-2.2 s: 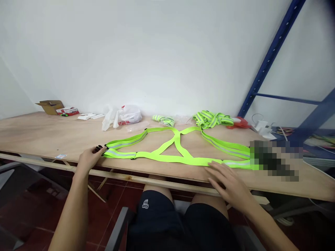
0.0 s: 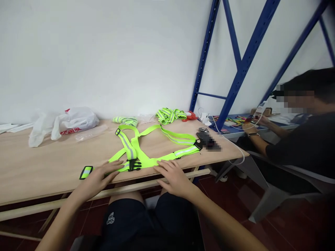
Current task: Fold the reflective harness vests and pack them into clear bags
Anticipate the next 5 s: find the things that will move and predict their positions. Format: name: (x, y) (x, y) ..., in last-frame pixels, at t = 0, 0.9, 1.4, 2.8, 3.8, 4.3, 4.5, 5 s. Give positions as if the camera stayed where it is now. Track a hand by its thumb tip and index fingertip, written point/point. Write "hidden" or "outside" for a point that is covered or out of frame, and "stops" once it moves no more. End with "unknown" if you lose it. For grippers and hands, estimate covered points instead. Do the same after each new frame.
left hand: (121, 172)/(127, 165) (127, 178)/(133, 168) (128, 174)/(133, 166) (137, 170)/(139, 160) (141, 166)/(142, 157) (142, 166)/(142, 156) (143, 168)/(143, 158) (146, 169)/(146, 159)
right hand: (158, 181)/(153, 169) (193, 149)/(194, 141) (188, 152)/(187, 145) (158, 162)/(159, 161) (160, 161)/(158, 155) (159, 161)/(157, 155) (158, 162)/(155, 155) (155, 164)/(152, 158)

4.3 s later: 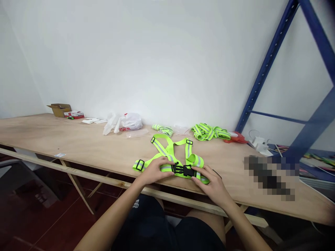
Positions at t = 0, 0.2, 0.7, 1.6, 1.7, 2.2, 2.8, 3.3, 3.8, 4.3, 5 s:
left hand: (175, 173)/(176, 164) (176, 176)/(177, 166) (179, 178)/(179, 168) (173, 171)/(176, 162) (163, 166)/(166, 156) (141, 171)/(146, 162) (144, 165)/(148, 159) (141, 158)/(143, 156) (139, 164)/(142, 161) (138, 168)/(141, 162) (140, 167)/(142, 162)
right hand: (194, 175)/(191, 168) (192, 176)/(189, 168) (188, 177)/(185, 170) (198, 176)/(195, 170) (209, 175)/(207, 169) (220, 184)/(214, 174) (224, 175)/(219, 164) (227, 171)/(218, 161) (222, 180)/(217, 171) (219, 184)/(216, 181) (221, 184)/(217, 180)

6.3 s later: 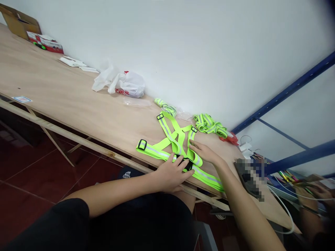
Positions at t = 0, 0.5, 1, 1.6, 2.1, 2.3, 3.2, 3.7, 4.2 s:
neon yellow reflective harness vest: (178, 148) (179, 147) (178, 146) (177, 147) (177, 149) (176, 149) (177, 146) (187, 148) (177, 148)
left hand: (183, 189)/(194, 170) (183, 187)/(194, 171) (182, 188)/(194, 171) (182, 183)/(194, 171) (180, 187)/(193, 176) (180, 187)/(194, 176) (179, 190)/(196, 175) (189, 162)/(196, 157) (163, 122)/(163, 121)
right hand: (189, 145)/(186, 141) (185, 144)/(184, 141) (185, 141)/(184, 138) (184, 138)/(185, 134) (185, 131)/(187, 130) (183, 132)/(185, 132) (169, 153)/(167, 144) (197, 163)/(193, 151) (180, 177)/(175, 165)

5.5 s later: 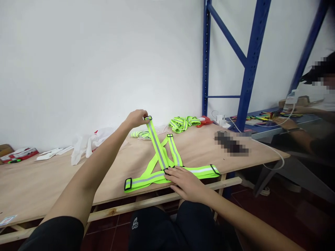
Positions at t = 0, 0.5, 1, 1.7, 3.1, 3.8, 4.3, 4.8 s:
left hand: (149, 121)/(147, 119) (154, 133)/(153, 132) (154, 146)/(153, 144) (156, 156)/(159, 157) (155, 153)/(159, 149) stops

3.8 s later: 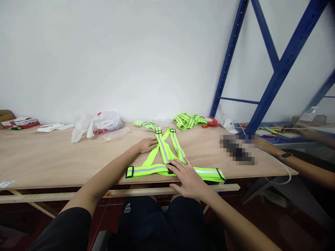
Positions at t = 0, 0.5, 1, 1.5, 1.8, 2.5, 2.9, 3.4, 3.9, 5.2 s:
left hand: (157, 145)/(161, 142) (157, 145)/(160, 142) (157, 146)/(161, 140) (158, 146)/(161, 142) (158, 146)/(161, 142) (158, 146)/(161, 142) (158, 146)/(161, 142) (158, 146)/(161, 142) (158, 146)/(161, 142) (137, 177)/(141, 167)
right hand: (171, 185)/(165, 167) (171, 185)/(165, 167) (172, 185)/(165, 167) (172, 185)/(165, 167) (172, 184)/(165, 167) (173, 183)/(165, 166) (173, 184)/(165, 167) (178, 178)/(165, 166) (178, 179)/(165, 167) (218, 180)/(209, 166)

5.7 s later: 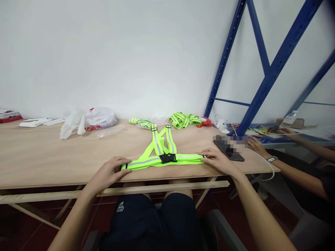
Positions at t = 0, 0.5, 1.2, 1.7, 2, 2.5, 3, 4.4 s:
left hand: (131, 169)/(133, 162) (129, 169)/(132, 159) (129, 167)/(130, 157) (127, 165)/(130, 158) (124, 165)/(127, 159) (127, 167)/(127, 161) (127, 168)/(132, 163) (126, 168)/(129, 163)
right hand: (201, 158)/(196, 155) (177, 165)/(173, 155) (168, 170)/(164, 161) (169, 165)/(168, 156) (169, 164)/(169, 154) (169, 164)/(169, 155) (168, 163)/(174, 155) (178, 161)/(174, 158)

